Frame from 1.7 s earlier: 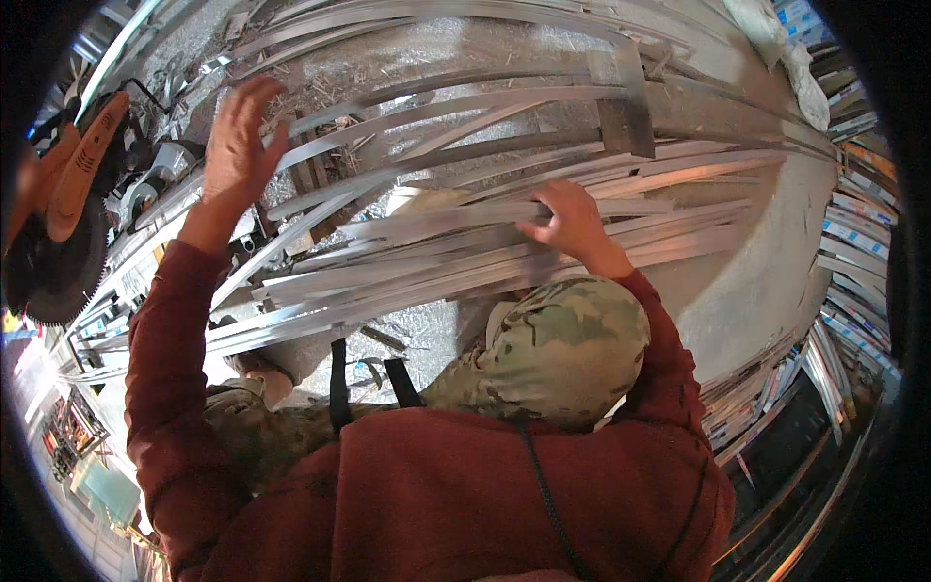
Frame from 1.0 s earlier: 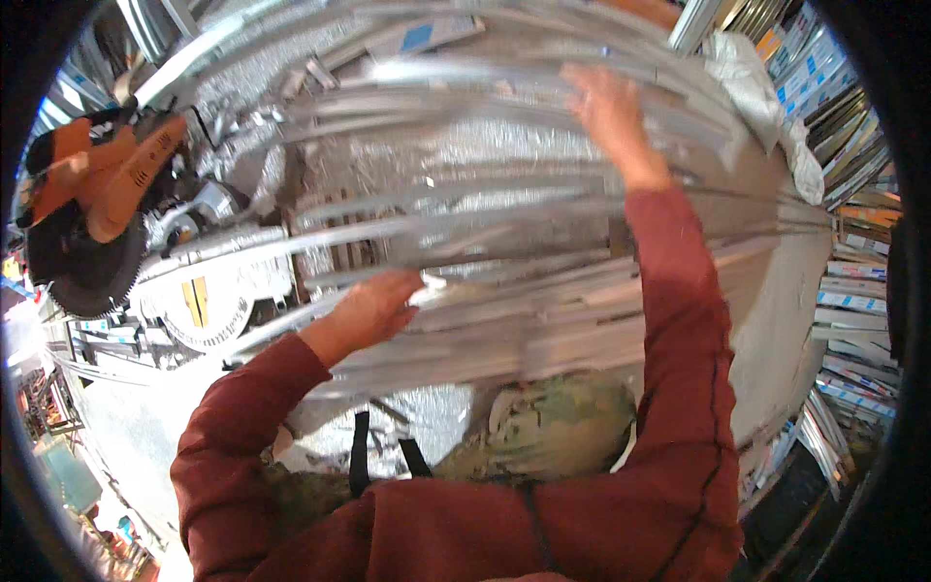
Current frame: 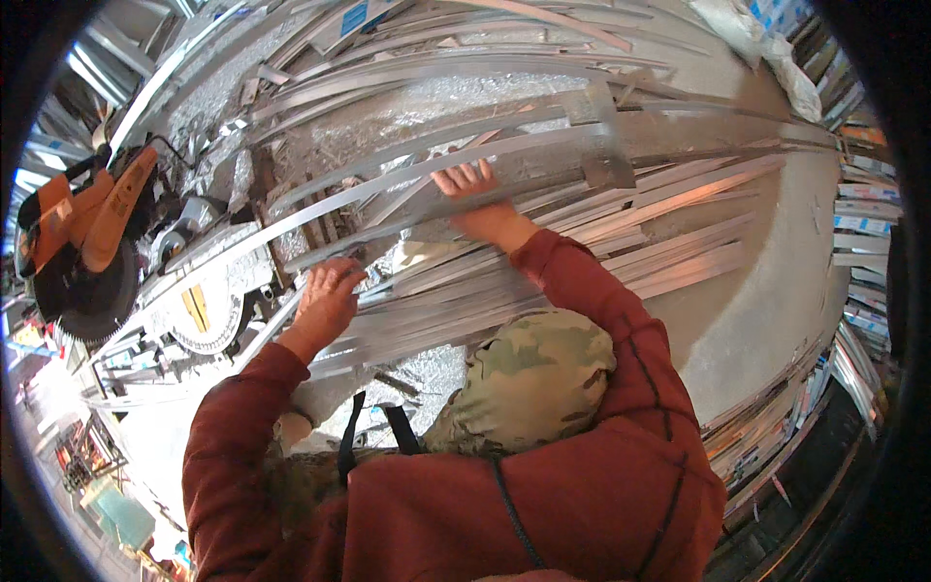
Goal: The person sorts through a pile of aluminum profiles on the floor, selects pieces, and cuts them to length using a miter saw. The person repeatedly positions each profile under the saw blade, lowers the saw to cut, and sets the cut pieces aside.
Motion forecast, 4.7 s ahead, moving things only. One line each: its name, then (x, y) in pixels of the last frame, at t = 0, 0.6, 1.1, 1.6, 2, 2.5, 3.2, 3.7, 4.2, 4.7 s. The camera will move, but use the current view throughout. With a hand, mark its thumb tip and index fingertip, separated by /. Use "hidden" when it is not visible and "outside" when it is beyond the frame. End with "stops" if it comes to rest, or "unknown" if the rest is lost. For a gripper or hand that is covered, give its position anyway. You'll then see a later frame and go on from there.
narrow aluminum profile: hidden hidden (519, 228) (449, 150) (418, 50) hidden hidden hidden hidden hidden
shiny aluminum profile: hidden hidden hidden hidden hidden hidden hidden (508, 272) (507, 296) (513, 272)
left hand: (350, 300)/(361, 273) (386, 360)/(376, 348) (435, 271)/(436, 236) (333, 189)/(327, 162) (414, 286)/(420, 262) (444, 359)/(444, 339) (438, 290)/(434, 267) (443, 309)/(443, 282) (441, 329)/(449, 310) (441, 314)/(443, 273)
right hand: (453, 200)/(438, 172) (503, 236)/(504, 223) (487, 237)/(492, 229) (503, 152)/(492, 132) (481, 52)/(472, 35) (540, 240)/(538, 218) (527, 259)/(531, 232) (534, 281)/(528, 257) (546, 307)/(539, 287) (538, 281)/(537, 246)

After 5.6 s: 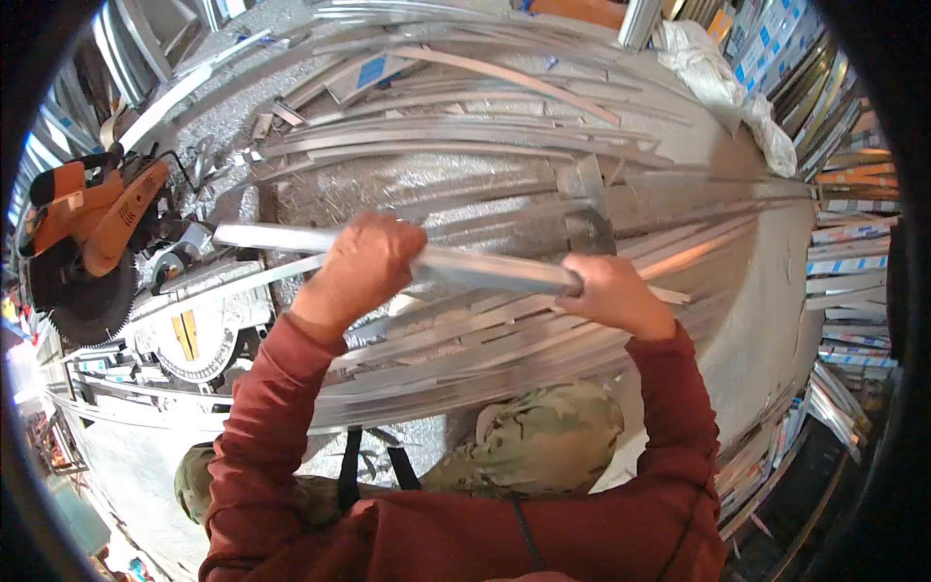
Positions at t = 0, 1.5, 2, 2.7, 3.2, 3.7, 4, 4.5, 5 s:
bunch of aluminum profiles: hidden hidden hidden (497, 355) (526, 356) (505, 322) (458, 130) (489, 30) hidden
left hand: (400, 264)/(408, 252) (452, 336)/(458, 315) (431, 331)/(430, 307) (448, 363)/(442, 344) (469, 383)/(480, 335) (443, 342)/(471, 305) (443, 200)/(464, 142) (431, 303)/(441, 277) (449, 381)/(451, 372)
right hand: (565, 297)/(571, 275) (518, 359)/(528, 365) (541, 354)/(540, 322) (537, 351)/(533, 342) (578, 349)/(579, 320) (581, 338)/(574, 299) (599, 230)/(605, 211) (549, 56)/(568, 24) (516, 349)/(521, 342)

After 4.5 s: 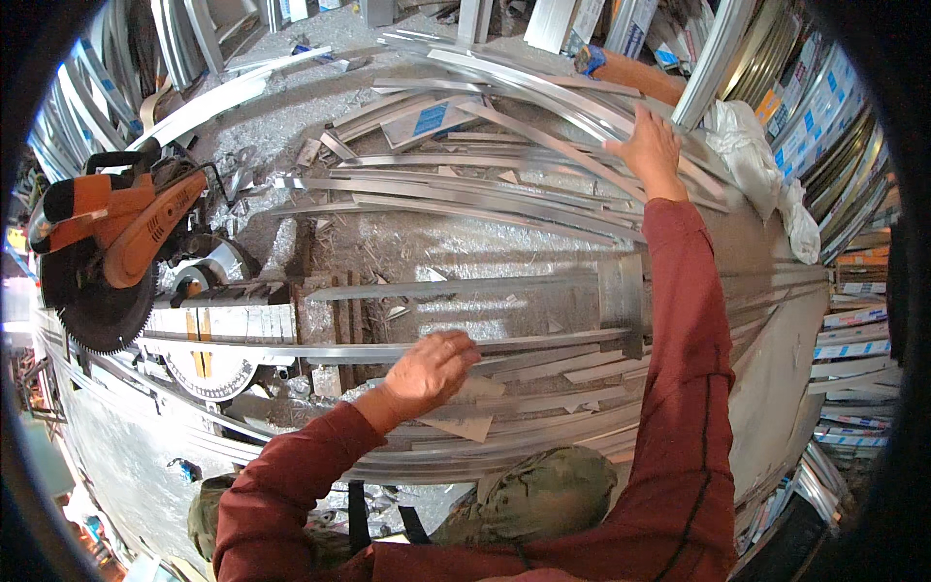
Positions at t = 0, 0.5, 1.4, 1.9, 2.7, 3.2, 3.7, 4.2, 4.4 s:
bunch of long aluminum strips: hidden hidden (528, 358) (552, 359) (575, 384) (563, 400) (567, 428) (570, 422) (578, 424)
left hand: (460, 376)/(474, 356) (458, 443)/(461, 434) (443, 372)/(453, 350) (467, 375)/(460, 354) (506, 415)/(495, 411) (513, 426)/(500, 404) (528, 367)/(539, 349) (505, 377)/(514, 360) (501, 372)/(501, 351)
right hand: (614, 142)/(638, 110) (529, 425)/(534, 419) (552, 417)/(558, 414) (602, 372)/(601, 358) (665, 403)/(671, 409) (509, 450)/(489, 434) (579, 411)/(573, 416) (574, 405)/(564, 409) (584, 411)/(570, 416)

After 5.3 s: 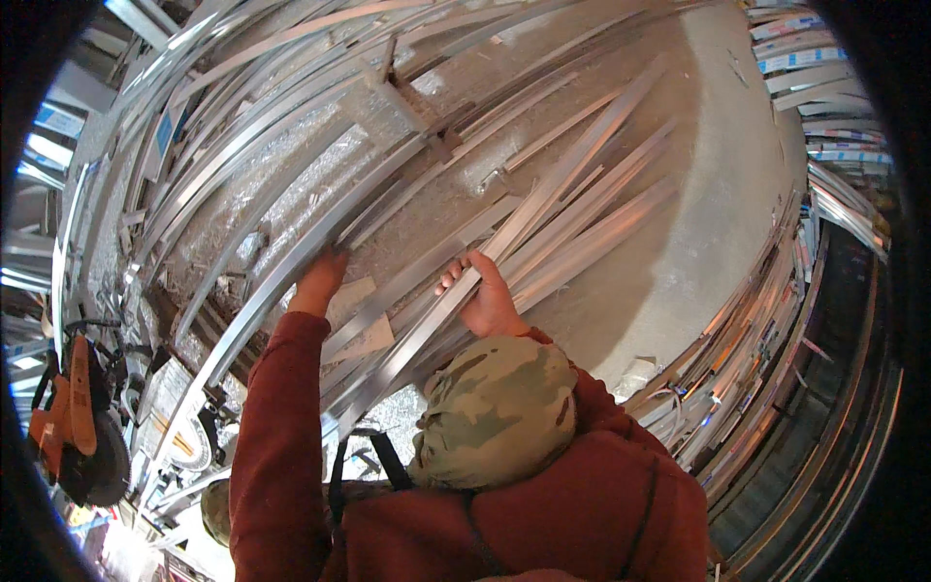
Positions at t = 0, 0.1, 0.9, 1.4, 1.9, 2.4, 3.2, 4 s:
bunch of long aluminum strips: (477, 269) (474, 270) (313, 95) hidden hidden hidden hidden hidden
thin aluminum strip: hidden hidden hidden hidden hidden hidden (413, 220) (403, 246)
left hand: (347, 254)/(325, 235) (346, 256)/(321, 230) (270, 259)/(245, 219) (364, 348)/(354, 306) (356, 308)/(346, 276) (344, 297)/(339, 268) (310, 298)/(294, 287) (361, 298)/(355, 286)
right hand: (474, 251)/(467, 263) (474, 252)/(466, 264) (299, 86)/(304, 93) (187, 211)/(202, 213) (401, 168)/(396, 137) (334, 171)/(323, 142) (425, 196)/(422, 174) (425, 239)/(411, 228)

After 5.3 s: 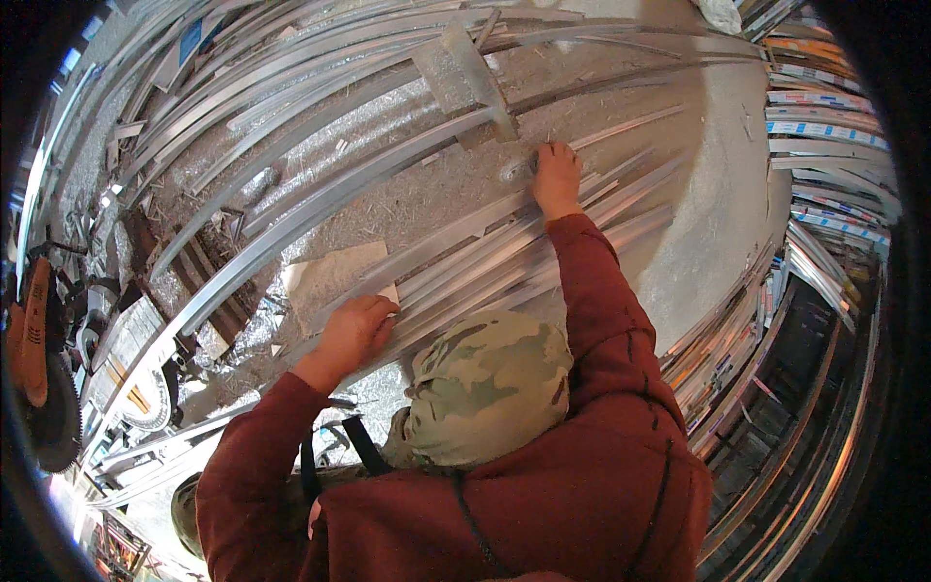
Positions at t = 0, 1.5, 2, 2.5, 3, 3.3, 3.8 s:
gray aluminum profile: (444, 240) (398, 264) (401, 248) hidden hidden hidden hidden
short flat aluminum strip: hidden hidden hidden hidden (433, 239) (405, 226) (230, 145)
left hand: (391, 324)/(393, 311) (361, 306)/(358, 275) (367, 284)/(361, 251) (384, 294)/(386, 277) (404, 266)/(402, 244) (371, 255)/(364, 232) (212, 254)/(202, 224)
right hand: (543, 164)/(539, 150) (449, 250)/(434, 231) (462, 236)/(441, 216) outside (473, 224)/(468, 202) (474, 211)/(462, 187) (313, 146)/(338, 136)

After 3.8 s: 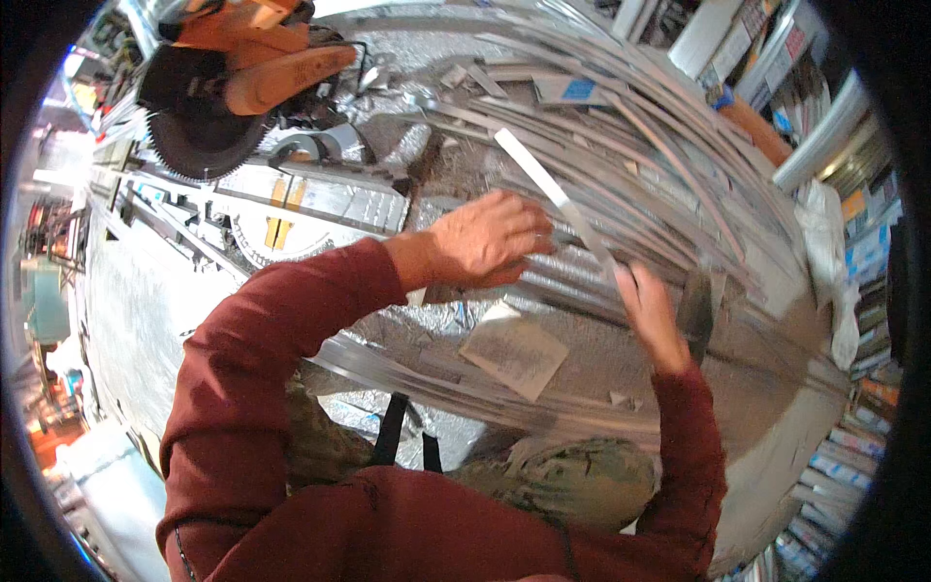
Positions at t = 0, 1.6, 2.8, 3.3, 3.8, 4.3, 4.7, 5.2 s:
beige cardboard sheet: (514, 351) (561, 310) (540, 243) stops
bunch of thin aluminum strips: hidden (496, 380) (579, 383) (582, 389) (589, 382) (595, 382) (580, 405) (595, 385)
wide flat aluminum profile: hidden (540, 414) (554, 420) (557, 430) (558, 425) (562, 418) (559, 424) (568, 419)
left hand: (523, 263)/(544, 244) (472, 454)/(475, 429) (495, 373)/(500, 357) (502, 406)/(518, 366) (511, 374)/(533, 339) (513, 382)/(543, 351) (497, 395)/(508, 370) (515, 380)/(524, 358)
right hand: (618, 273)/(624, 278) (559, 337)/(562, 329) (569, 429)/(575, 422) (595, 442)/(601, 445) (595, 439)/(605, 432) (595, 435)/(602, 429) (594, 436)/(598, 438) (591, 435)/(597, 441)

